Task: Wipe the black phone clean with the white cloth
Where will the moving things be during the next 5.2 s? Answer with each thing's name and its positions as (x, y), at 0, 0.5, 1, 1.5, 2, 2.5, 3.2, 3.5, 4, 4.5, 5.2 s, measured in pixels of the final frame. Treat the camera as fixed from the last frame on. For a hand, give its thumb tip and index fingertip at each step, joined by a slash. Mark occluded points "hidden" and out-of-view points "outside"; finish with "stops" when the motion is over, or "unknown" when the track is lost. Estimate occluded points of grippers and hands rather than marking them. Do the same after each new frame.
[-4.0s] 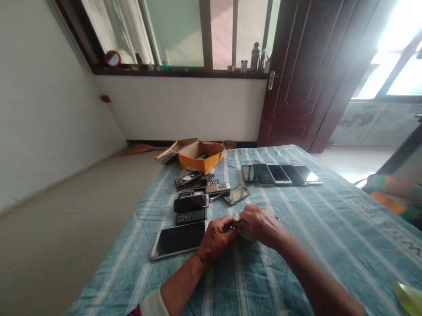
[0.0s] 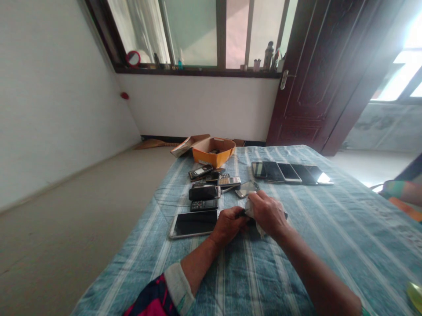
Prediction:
white cloth: (255, 213) (250, 220) (258, 218) (264, 220) (255, 222) (255, 220) (273, 222) (256, 219) (282, 223) (260, 218) (298, 219)
right hand: (254, 202)/(250, 204) (248, 215)/(250, 220) (257, 213)/(260, 220) (263, 214)/(269, 223) (253, 217)/(257, 222) (256, 214)/(259, 221) (265, 213)/(270, 221) (253, 214)/(256, 220) (272, 212)/(278, 221) (257, 213)/(261, 219) (287, 207)/(289, 214)

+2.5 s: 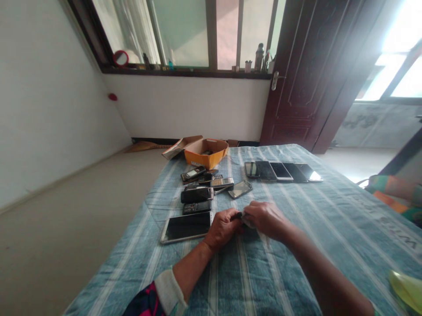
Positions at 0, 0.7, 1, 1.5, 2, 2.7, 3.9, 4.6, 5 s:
white cloth: (248, 221) (266, 222) (249, 220) (275, 222) (253, 219) (290, 218) (249, 213) (256, 205) (251, 203)
right hand: (249, 214)/(252, 221) (258, 213)/(264, 221) (246, 215)/(250, 221) (265, 212)/(270, 220) (250, 213)/(254, 220) (279, 206)/(282, 213) (253, 199)/(250, 186) (272, 187)/(270, 182) (271, 209)/(265, 211)

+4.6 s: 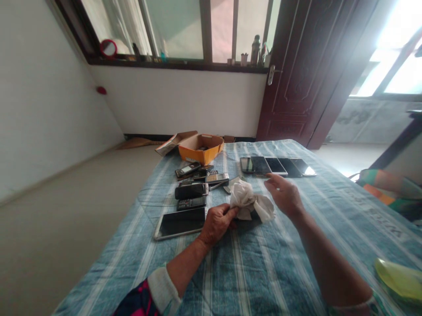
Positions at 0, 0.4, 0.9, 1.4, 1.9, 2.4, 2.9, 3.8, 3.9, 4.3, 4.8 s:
black smartphone: (250, 219) (250, 219) (251, 212) (253, 212) (254, 213) (255, 211) (255, 211) (253, 215) (252, 216) (252, 215) (249, 214)
white cloth: (250, 200) (245, 199) (253, 194) (259, 191) (255, 198) (250, 197) (251, 193) (247, 196) (243, 196) (246, 191) (260, 197)
right hand: (265, 182)/(263, 177) (265, 204)/(258, 206) (277, 186)/(274, 187) (290, 177)/(289, 173) (291, 185)/(286, 178) (271, 193)/(268, 194) (268, 182)/(262, 183) (261, 187)/(254, 182) (251, 201)/(248, 184) (260, 192)/(258, 179) (275, 186)/(270, 176)

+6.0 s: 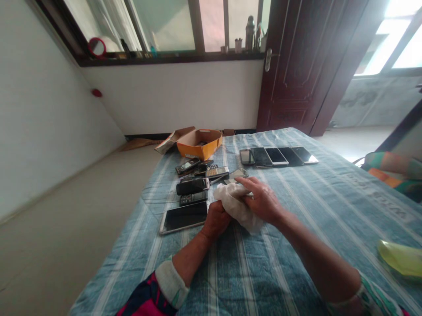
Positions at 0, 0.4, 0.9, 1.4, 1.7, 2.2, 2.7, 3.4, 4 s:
white cloth: (237, 205) (235, 210) (243, 205) (256, 199) (244, 204) (242, 205) (263, 205) (263, 207) (248, 209)
right hand: (247, 195)/(235, 181) (238, 208)/(231, 209) (246, 200)/(249, 208) (258, 189)/(248, 185) (244, 201)/(244, 204) (239, 202)/(241, 206) (258, 197)/(259, 203) (257, 198)/(255, 202) (245, 200)/(245, 204)

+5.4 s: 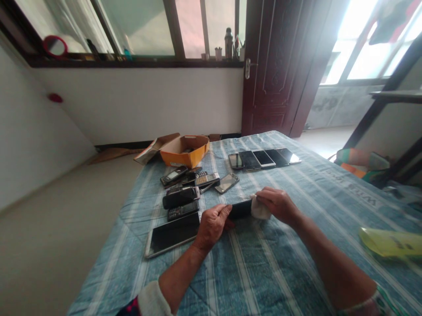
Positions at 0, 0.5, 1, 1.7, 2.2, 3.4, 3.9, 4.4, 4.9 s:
white cloth: (260, 208) (246, 214) (242, 216) (253, 213) (237, 219) (245, 214) (244, 216) (260, 206) (246, 213)
right hand: (258, 198)/(257, 205) (244, 203)/(241, 207) (241, 206)/(238, 209) (250, 202)/(246, 206) (235, 206)/(237, 214) (244, 203)/(239, 204) (242, 205)/(238, 206) (258, 196)/(253, 196) (244, 203)/(239, 203)

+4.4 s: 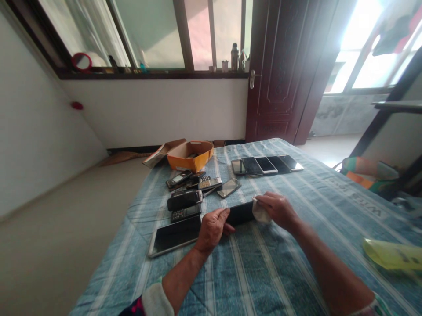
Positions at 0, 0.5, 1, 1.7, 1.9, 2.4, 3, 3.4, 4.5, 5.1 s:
white cloth: (261, 212) (246, 218) (256, 206) (249, 214) (243, 217) (253, 215) (263, 210) (263, 207) (247, 208) (237, 209)
left hand: (231, 209)/(231, 219) (234, 210)/(236, 219) (232, 209)/(233, 217) (234, 212)/(237, 218) (235, 212)/(237, 221) (234, 210)/(236, 218) (231, 207)/(229, 219) (232, 208)/(233, 218) (235, 216)/(234, 221) (235, 217)/(233, 225)
right hand: (259, 202)/(254, 201) (245, 207)/(240, 208) (257, 193)/(252, 194) (251, 202)/(251, 210) (246, 205)/(249, 214) (253, 204)/(254, 212) (262, 199)/(258, 203) (262, 192)/(258, 194) (249, 194)/(245, 198) (238, 197)/(234, 200)

